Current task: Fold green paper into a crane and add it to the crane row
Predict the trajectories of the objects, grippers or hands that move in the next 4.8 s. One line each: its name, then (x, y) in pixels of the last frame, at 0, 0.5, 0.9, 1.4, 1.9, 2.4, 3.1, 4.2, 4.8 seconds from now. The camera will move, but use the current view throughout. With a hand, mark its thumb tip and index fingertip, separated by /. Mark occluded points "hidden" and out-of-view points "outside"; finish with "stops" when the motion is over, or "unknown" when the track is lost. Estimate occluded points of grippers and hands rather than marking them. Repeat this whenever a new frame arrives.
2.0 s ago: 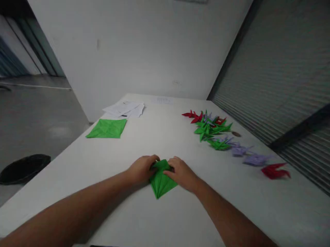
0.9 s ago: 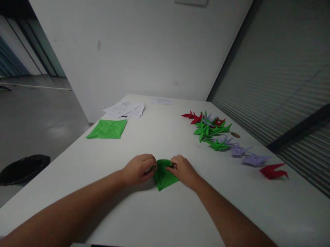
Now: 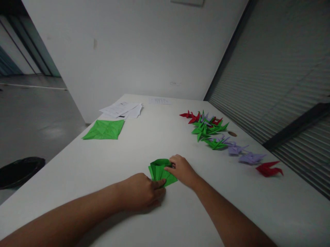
left hand: (158, 202)/(163, 192) (159, 201)/(161, 197) (157, 201)/(156, 199) (155, 201)/(153, 199) (154, 201)/(152, 199) (154, 202)/(153, 198) (153, 203)/(153, 198) (153, 203)/(153, 199) (157, 200)/(158, 198)
right hand: (165, 168)/(172, 170) (165, 168)/(172, 170) (167, 164)/(172, 168) (167, 160)/(170, 164) unknown

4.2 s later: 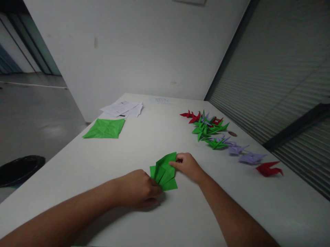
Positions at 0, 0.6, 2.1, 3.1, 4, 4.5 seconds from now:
left hand: (154, 202)/(154, 198) (158, 198)/(159, 197) (153, 170)/(159, 167) (158, 179)/(161, 178) (157, 181)/(162, 177) (158, 182)/(163, 178)
right hand: (169, 162)/(174, 167) (169, 169)/(173, 171) stops

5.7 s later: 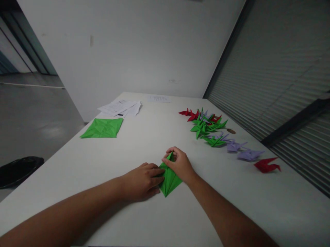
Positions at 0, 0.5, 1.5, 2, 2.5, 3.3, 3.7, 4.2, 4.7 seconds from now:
partly folded green origami paper: (169, 176) (169, 176) (169, 176) (169, 178) (169, 178) (169, 178) (168, 178) (166, 168) (166, 168)
left hand: (160, 191)/(166, 182) (159, 192)/(165, 182) (157, 191)/(165, 182) (157, 191)/(167, 183) (157, 195)/(165, 188) (156, 194)/(166, 188) (156, 192)/(165, 185) (155, 190)/(162, 186) (156, 192)/(161, 190)
right hand: (163, 159)/(166, 154) (164, 158)/(167, 154) (170, 152)/(170, 155) (171, 151)/(172, 155) (171, 153)/(171, 152) (173, 157)/(170, 158) (170, 162)/(165, 164) (171, 161)/(164, 155) (172, 159)/(167, 151)

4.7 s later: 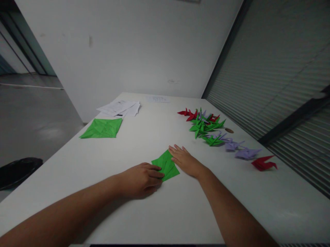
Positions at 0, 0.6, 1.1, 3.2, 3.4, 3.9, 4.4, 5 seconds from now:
partly folded green origami paper: (166, 166) (165, 165) (165, 165) (165, 162) (165, 162) stops
right hand: (172, 158)/(167, 150) (171, 158)/(168, 148) (170, 160)/(169, 148) (172, 161)/(170, 146) (173, 159)/(171, 148) (172, 158)/(170, 152) (172, 158)/(170, 152) (177, 153)/(175, 151)

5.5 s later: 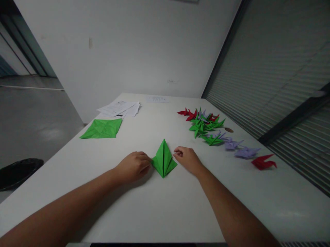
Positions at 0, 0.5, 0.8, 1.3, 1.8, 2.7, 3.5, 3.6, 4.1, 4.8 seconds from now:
left hand: (150, 167)/(152, 169) (150, 172)/(156, 167) (151, 174)/(157, 168) (154, 180)/(161, 173) (154, 183)/(161, 175) (153, 180)/(160, 176) (152, 179)/(156, 179) (152, 178)/(157, 179) (151, 178)/(157, 177) (149, 164)/(157, 157)
right hand: (175, 155)/(173, 154) (173, 160)/(170, 154) (170, 166)/(168, 149) (170, 166)/(168, 148) (170, 164)/(169, 146) (172, 154)/(173, 143) (175, 146)/(179, 138) (176, 146)/(178, 140) (176, 150)/(177, 149) (172, 149)/(174, 149)

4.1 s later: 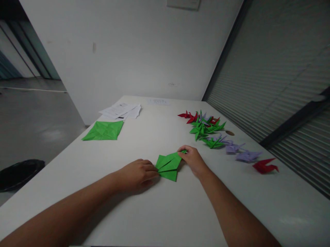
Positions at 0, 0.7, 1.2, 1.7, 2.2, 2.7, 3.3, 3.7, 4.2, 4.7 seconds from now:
partly folded green origami paper: (169, 165) (165, 160) (163, 161) (161, 159) (162, 157) (164, 165) (164, 174) (162, 172) (162, 173) (160, 176)
left hand: (153, 181)/(159, 180) (150, 167)/(158, 160) (149, 163)/(154, 161) (150, 160)/(150, 162) (154, 160)/(153, 161) (158, 168)/(158, 162) (154, 190)/(161, 164) (154, 182)/(157, 166) (147, 174)/(155, 166) (149, 171)/(155, 163)
right hand: (177, 153)/(178, 152) (173, 152)/(175, 151) (173, 154)/(174, 152) (173, 156)/(175, 147) (170, 155)/(173, 153) (167, 157)/(170, 152) (168, 165)/(165, 154) (166, 183)/(166, 170) (169, 182)/(167, 173) (168, 173)/(162, 168)

